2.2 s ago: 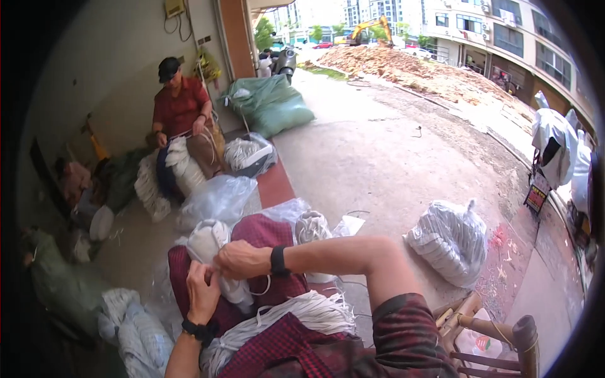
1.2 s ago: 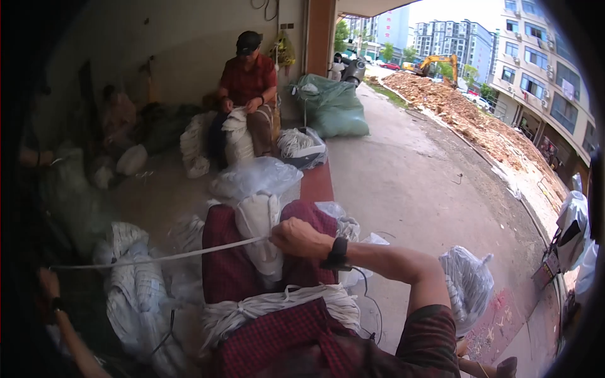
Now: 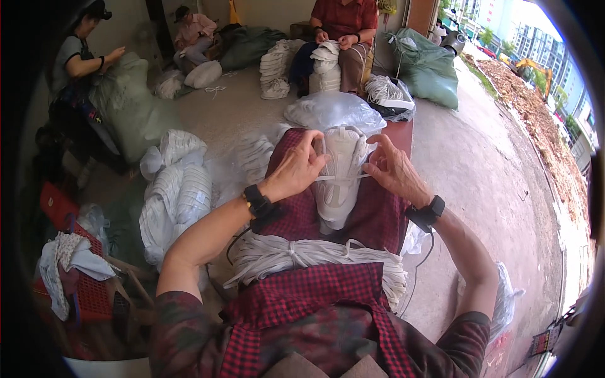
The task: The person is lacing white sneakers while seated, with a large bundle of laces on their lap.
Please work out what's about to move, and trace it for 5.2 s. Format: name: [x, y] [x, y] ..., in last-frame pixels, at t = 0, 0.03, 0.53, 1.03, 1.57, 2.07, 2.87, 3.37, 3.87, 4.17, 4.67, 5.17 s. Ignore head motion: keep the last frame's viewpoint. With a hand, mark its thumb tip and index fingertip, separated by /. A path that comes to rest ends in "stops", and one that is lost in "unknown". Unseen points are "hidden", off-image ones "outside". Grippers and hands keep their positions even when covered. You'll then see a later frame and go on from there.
white shoelace: [339, 177] [340, 177] [325, 175] [349, 178] [321, 180] [343, 174] [333, 190] [335, 177] stops
left hand: [326, 155]/[321, 134] [324, 159]/[319, 138] [273, 175]/[272, 166] [175, 173]/[178, 170] [92, 175]/[92, 169] [56, 182]/[56, 178] [73, 168]/[73, 160] [305, 152]/[309, 150] [313, 172]/[313, 171] [314, 170]/[314, 170] [309, 168]/[310, 167] [320, 179]/[318, 177]
right hand: [365, 165]/[369, 145] [367, 169]/[370, 148] [370, 186]/[369, 179] [490, 197]/[489, 195] [576, 235]/[578, 230] unknown

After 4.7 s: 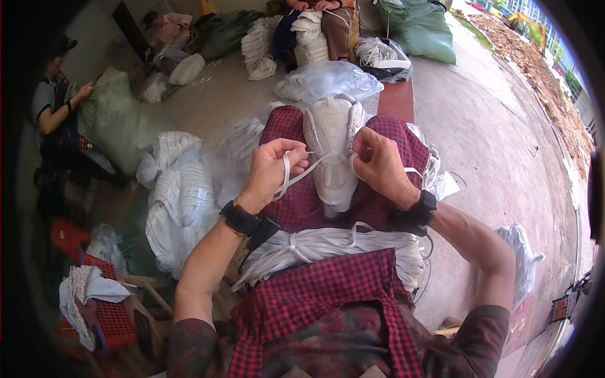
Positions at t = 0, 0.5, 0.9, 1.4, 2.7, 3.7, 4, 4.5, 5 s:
white shoelace: [332, 156] [334, 157] [336, 155] [345, 163] [339, 153] [341, 167] [334, 161] [333, 158] [339, 162]
white sneaker upper: [335, 154] [335, 155] [334, 153] [339, 158] [340, 152] [337, 167] [332, 161] [331, 154] [337, 158]
left hand: [302, 150]/[304, 148] [317, 160]/[314, 157] [322, 156]/[321, 154] [322, 155]/[330, 145] [317, 154]/[326, 150] [336, 128]/[328, 132] [325, 113]/[328, 119] [321, 126]/[327, 125] [324, 138]/[329, 118]
right hand: [356, 158]/[358, 154] [356, 157]/[358, 153] [353, 154]/[355, 151] [360, 155]/[349, 141] [368, 155]/[358, 153] [352, 164]/[359, 157] [359, 166]/[359, 156] [360, 166]/[360, 157] [364, 156]/[365, 151]

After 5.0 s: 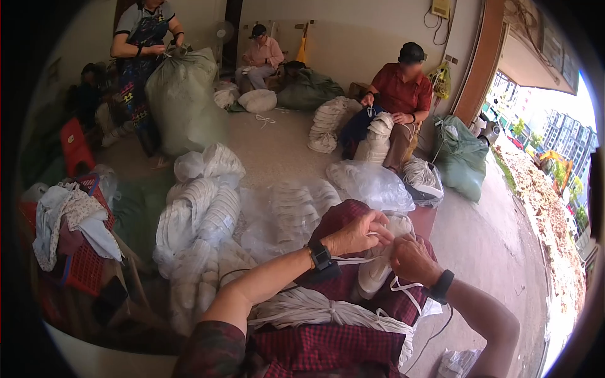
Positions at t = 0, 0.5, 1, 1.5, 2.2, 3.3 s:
left hand: [377, 237]/[386, 224] [371, 242]/[386, 230] [382, 227]/[383, 225] [381, 223]/[383, 223] [376, 222]/[378, 223] [380, 215]/[383, 222]
right hand: [395, 261]/[396, 257] [392, 260]/[394, 254] [393, 259]/[397, 253] [393, 268]/[396, 262] [389, 258]/[389, 252] [410, 199]/[412, 201]

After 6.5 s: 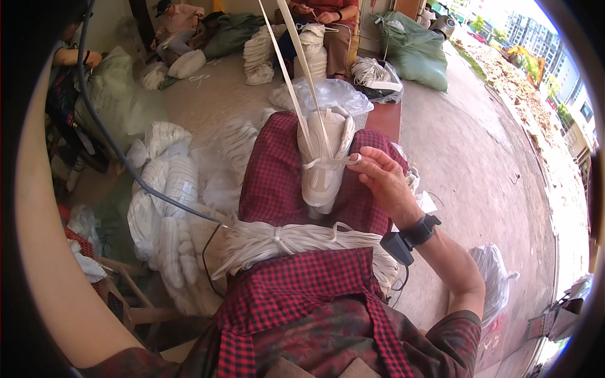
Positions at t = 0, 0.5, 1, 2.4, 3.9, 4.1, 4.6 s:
white shoelace: [320, 151] [317, 138] [314, 124] [329, 119] [343, 126] [329, 117] [322, 154]
right hand: [363, 161]/[361, 151] [377, 127]/[370, 117] [324, 77]/[319, 90] [335, 38]/[333, 37] [391, 17]/[373, 37] outside/[327, 20] [515, 77]/[510, 77]

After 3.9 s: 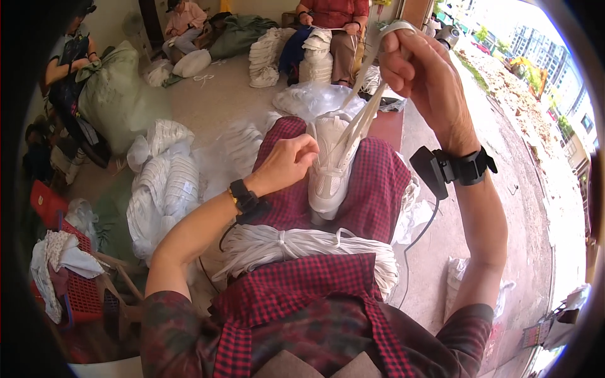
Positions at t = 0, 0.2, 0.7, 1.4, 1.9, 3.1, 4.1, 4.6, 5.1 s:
white shoelace: [350, 134] [338, 125] [327, 160] [330, 160] [330, 164] [332, 250] [330, 167] [330, 168] [333, 174]
left hand: [317, 158]/[313, 150] [338, 159]/[329, 150] [215, 111]/[228, 117] [280, 141]/[283, 131] [294, 162]/[291, 159] unknown
right hand: [404, 29]/[386, 48] [363, 8]/[345, 30] [517, 89]/[512, 89] [378, 154]/[376, 142] [372, 170]/[368, 165] [564, 221]/[568, 212] [355, 168]/[357, 164] [349, 163]/[354, 163] [356, 165]/[351, 153]

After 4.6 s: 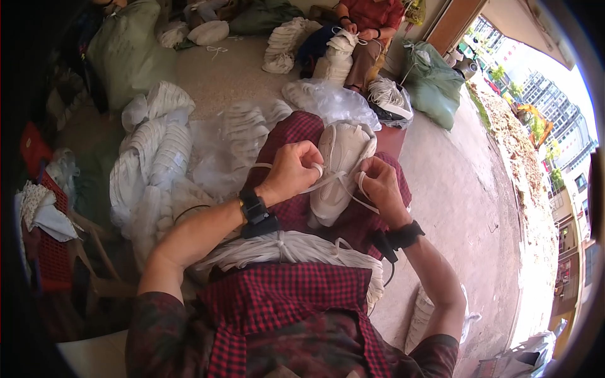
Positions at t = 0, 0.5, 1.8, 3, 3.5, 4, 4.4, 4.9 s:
white shoelace: [337, 176] [340, 182] [323, 179] [337, 185] [337, 191] [341, 170] [339, 179] [341, 179]
left hand: [316, 166]/[317, 163] [322, 169]/[336, 159] [317, 163]/[311, 155] [356, 161]/[355, 170] [347, 136]/[351, 147] [169, 74]/[175, 73] [300, 155]/[295, 145] [322, 170]/[321, 165]
right hand: [357, 175]/[362, 176] [364, 178]/[362, 166] [343, 168]/[344, 168] [363, 135]/[352, 151] [332, 180]/[331, 170] [494, 159]/[485, 152] [413, 179]/[410, 180] [363, 174]/[367, 175]

